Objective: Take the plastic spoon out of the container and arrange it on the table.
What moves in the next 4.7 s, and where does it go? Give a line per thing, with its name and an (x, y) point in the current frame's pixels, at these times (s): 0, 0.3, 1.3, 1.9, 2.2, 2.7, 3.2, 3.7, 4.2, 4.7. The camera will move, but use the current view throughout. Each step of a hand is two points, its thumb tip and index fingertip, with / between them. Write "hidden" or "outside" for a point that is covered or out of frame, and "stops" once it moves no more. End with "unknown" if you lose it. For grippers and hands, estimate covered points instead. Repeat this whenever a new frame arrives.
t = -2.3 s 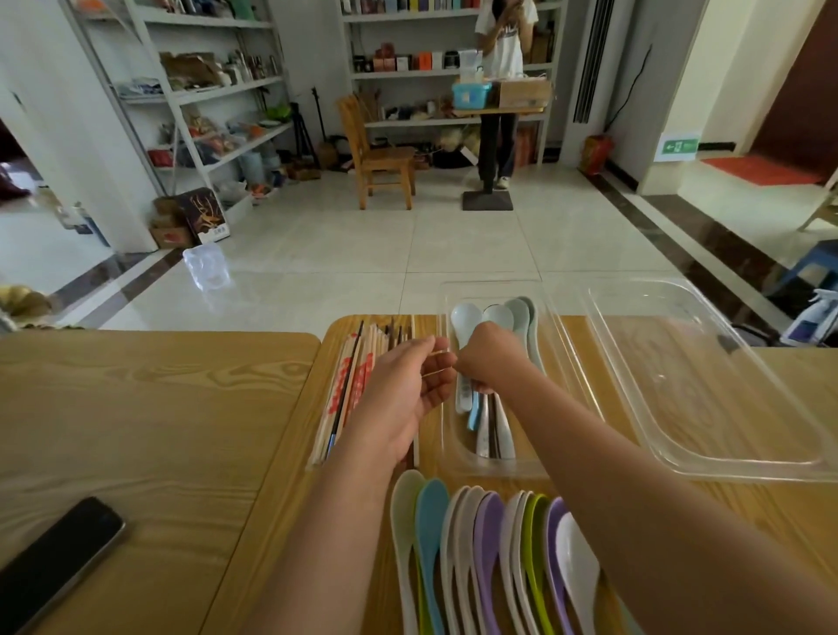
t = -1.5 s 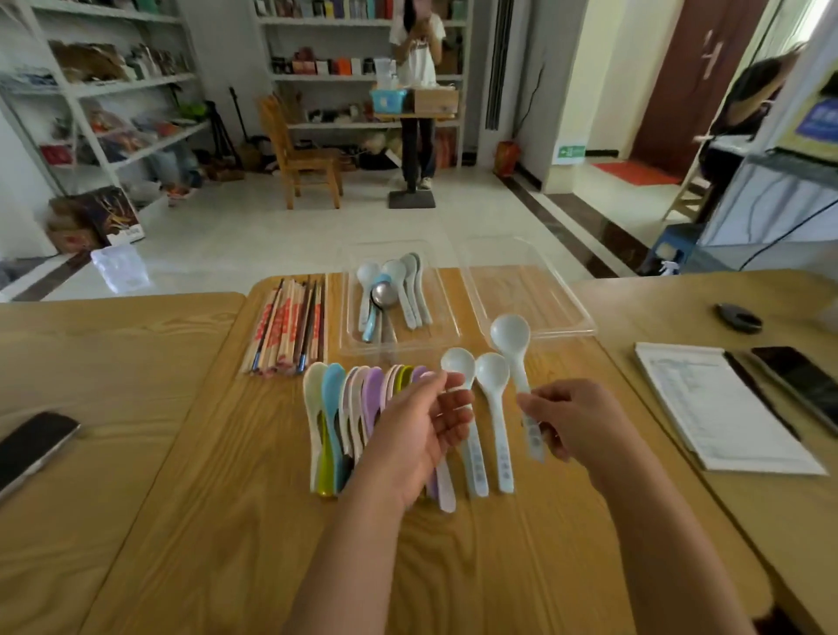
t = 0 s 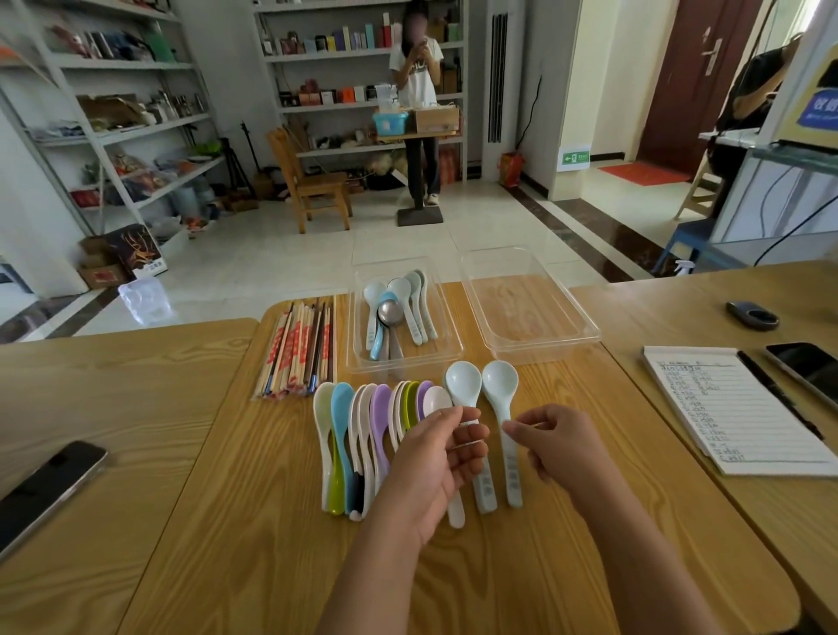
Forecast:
pale blue-white plastic soup spoon: (372, 309) (372, 309) (370, 302) (433, 333) (531, 408) (507, 426) stops
left hand: (457, 408)/(482, 416) (384, 331)/(406, 336) (335, 295)/(353, 297) (390, 324)/(414, 328) (462, 409)/(487, 420) (464, 415)/(487, 422) (462, 415)/(486, 423) (430, 378)/(454, 385) (367, 292)/(386, 294) (362, 294)/(381, 296)
right hand: (501, 424)/(512, 429) (428, 331)/(437, 348) (375, 317)/(374, 318) (434, 351)/(438, 366) (531, 432)/(525, 440) (507, 435)/(504, 448) (504, 435)/(510, 439) (497, 383)/(500, 386) (411, 303)/(418, 305) (400, 310)/(409, 311)

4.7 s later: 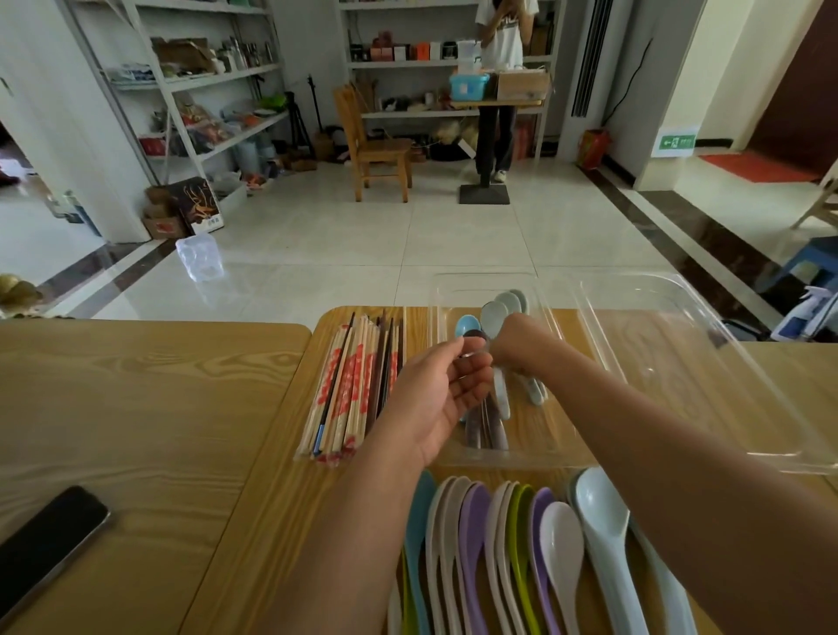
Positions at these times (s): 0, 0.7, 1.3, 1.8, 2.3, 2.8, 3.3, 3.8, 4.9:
pale blue-white plastic soup spoon: (498, 357) (641, 482) outside outside outside outside stops
pale blue-white plastic soup spoon: (520, 350) (520, 350) (520, 350) (520, 350) (520, 350) (520, 350) (520, 350) (507, 347) outside
left hand: (460, 342)/(485, 345) (560, 520)/(600, 531) (747, 626)/outside (747, 614)/outside (736, 617)/outside (546, 457)/(588, 474) (462, 332)/(495, 341) (458, 334)/(489, 344) (746, 616)/outside
right hand: (492, 347)/(504, 349) (622, 482)/(644, 525) outside (745, 606)/(737, 616) (764, 601)/(763, 573) (654, 465)/(631, 464) (514, 333)/(513, 336) (508, 339)/(513, 347) outside

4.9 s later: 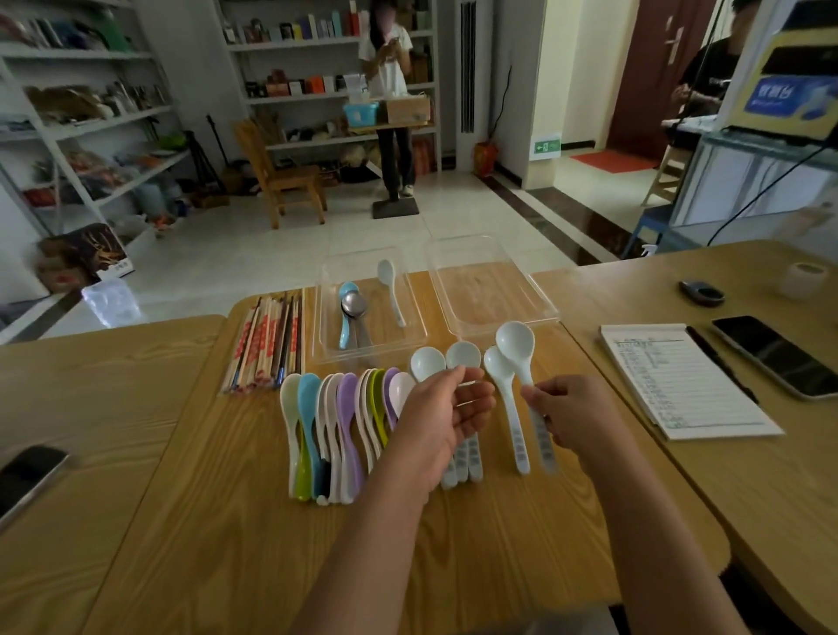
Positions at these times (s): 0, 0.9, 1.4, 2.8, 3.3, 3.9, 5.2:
pale blue-white plastic soup spoon: (529, 389) (508, 399) (504, 407) stops
pale blue-white plastic soup spoon: (392, 291) (392, 291) (392, 291) (388, 293) (427, 316) (540, 404) (539, 387)
left hand: (461, 369)/(487, 376) (460, 370)/(484, 377) (455, 372)/(479, 378) (320, 277)/(339, 280) (353, 318)/(373, 318) (483, 370)/(506, 377) (340, 303)/(361, 307)
right hand: (520, 387)/(524, 406) (502, 396)/(512, 397) (508, 391)/(517, 392) (381, 288)/(379, 293) (411, 307)/(421, 326) (536, 397)/(536, 410) (386, 307)/(394, 319)

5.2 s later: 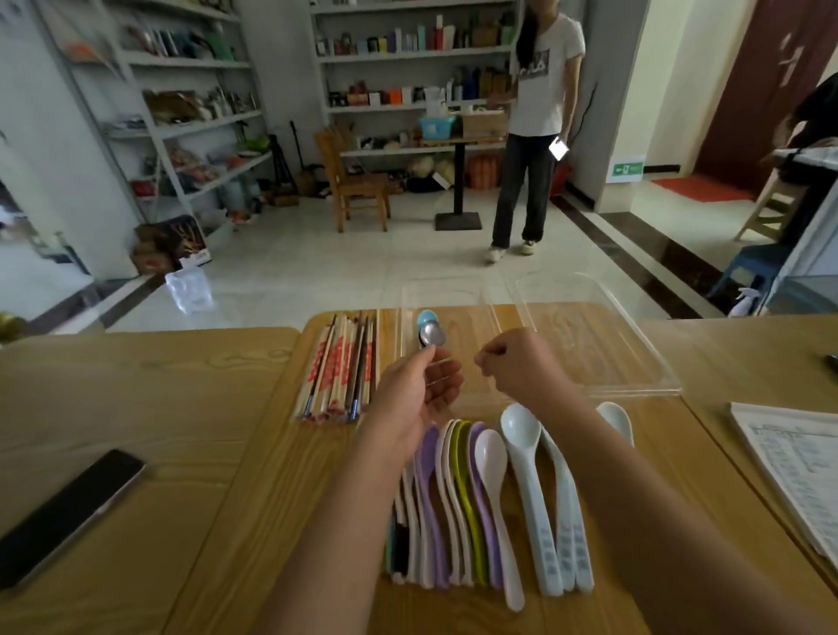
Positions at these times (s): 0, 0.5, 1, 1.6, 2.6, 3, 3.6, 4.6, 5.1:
stainless steel spoon: (433, 347) (440, 357) (441, 355) (564, 352) (681, 483) (677, 476) stops
stainless steel spoon: hidden hidden hidden (437, 357) (437, 357) (437, 357) (441, 363) (604, 354) (693, 466)
left hand: (435, 348)/(457, 355) (402, 326)/(420, 332) (395, 328)/(415, 334) (504, 370)/(533, 378) (600, 444)/(631, 459) (450, 359)/(472, 365) (402, 327)/(420, 332) (539, 369)/(565, 379) (652, 448)/(684, 468)
right hand: (478, 354)/(485, 367) (444, 339)/(445, 340) (441, 341)/(445, 344) (564, 340)/(572, 354) (681, 452)/(694, 469) (509, 369)/(514, 378) (435, 347)/(447, 338) (608, 360)/(607, 360) (708, 472)/(716, 484)

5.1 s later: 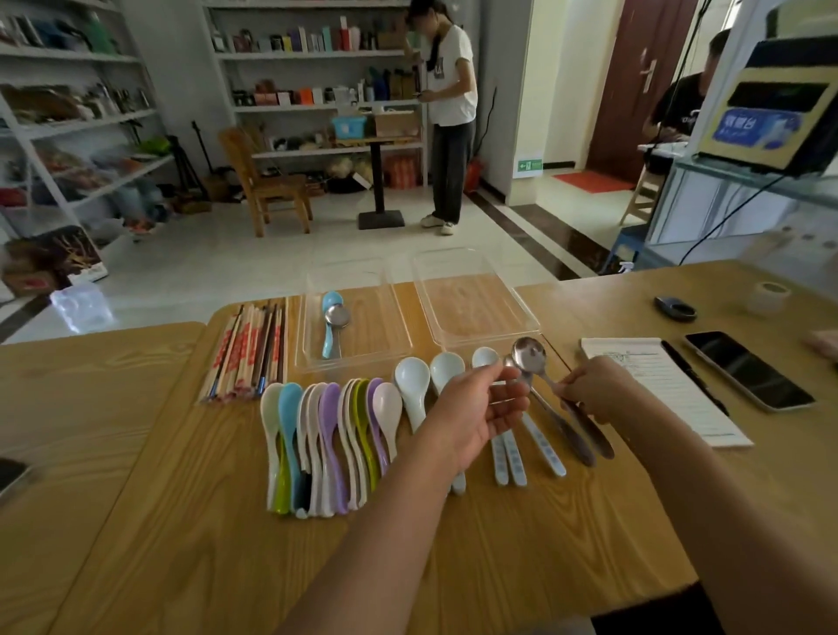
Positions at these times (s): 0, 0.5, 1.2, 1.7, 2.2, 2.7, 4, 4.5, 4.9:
stainless steel spoon: (338, 331) (338, 331) (340, 336) (341, 339) (352, 324) (415, 297) (560, 394) stops
left hand: (500, 366)/(522, 377) (482, 367)/(502, 376) (310, 296)/(331, 299) (286, 298)/(306, 303) (292, 299)/(313, 303) (350, 287)/(373, 291) (482, 367)/(502, 377) (313, 293)/(333, 299) (273, 299)/(292, 303)
right hand: (557, 388)/(564, 397) (548, 392)/(550, 393) (355, 316)/(366, 327) (338, 320)/(346, 314) (349, 318)/(351, 319) (400, 289)/(413, 300) (547, 384)/(549, 385) (381, 305)/(392, 317) (332, 312)/(334, 317)

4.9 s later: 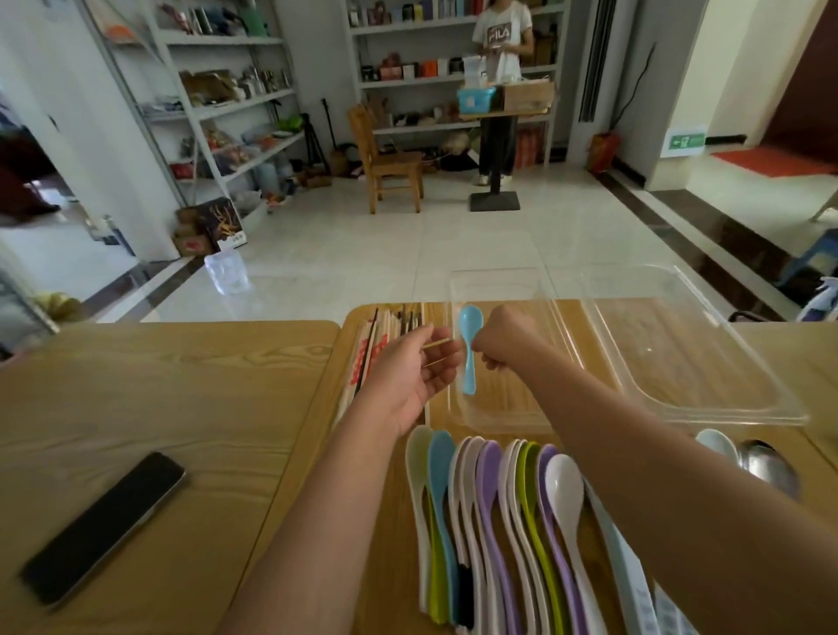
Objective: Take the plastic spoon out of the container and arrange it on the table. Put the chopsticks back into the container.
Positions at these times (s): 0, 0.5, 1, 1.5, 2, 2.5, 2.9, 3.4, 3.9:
bright blue plastic spoon: (470, 350) (474, 351) (579, 383) (590, 530) (573, 544) (575, 531) stops
left hand: (431, 328)/(453, 336) (435, 332)/(456, 340) (511, 413)/(540, 425) (541, 517)/(570, 525) (535, 509)/(561, 519) (495, 450)/(524, 459) (403, 331)/(409, 339) (337, 369)/(335, 376) (350, 380)/(340, 382)
right hand: (485, 340)/(487, 346) (481, 353)/(482, 358) (573, 398)/(587, 422) (587, 539)/(611, 562) (585, 548)/(601, 549) (549, 453)/(555, 473) (466, 330)/(464, 336) (426, 326)/(425, 333) (425, 331)/(420, 337)

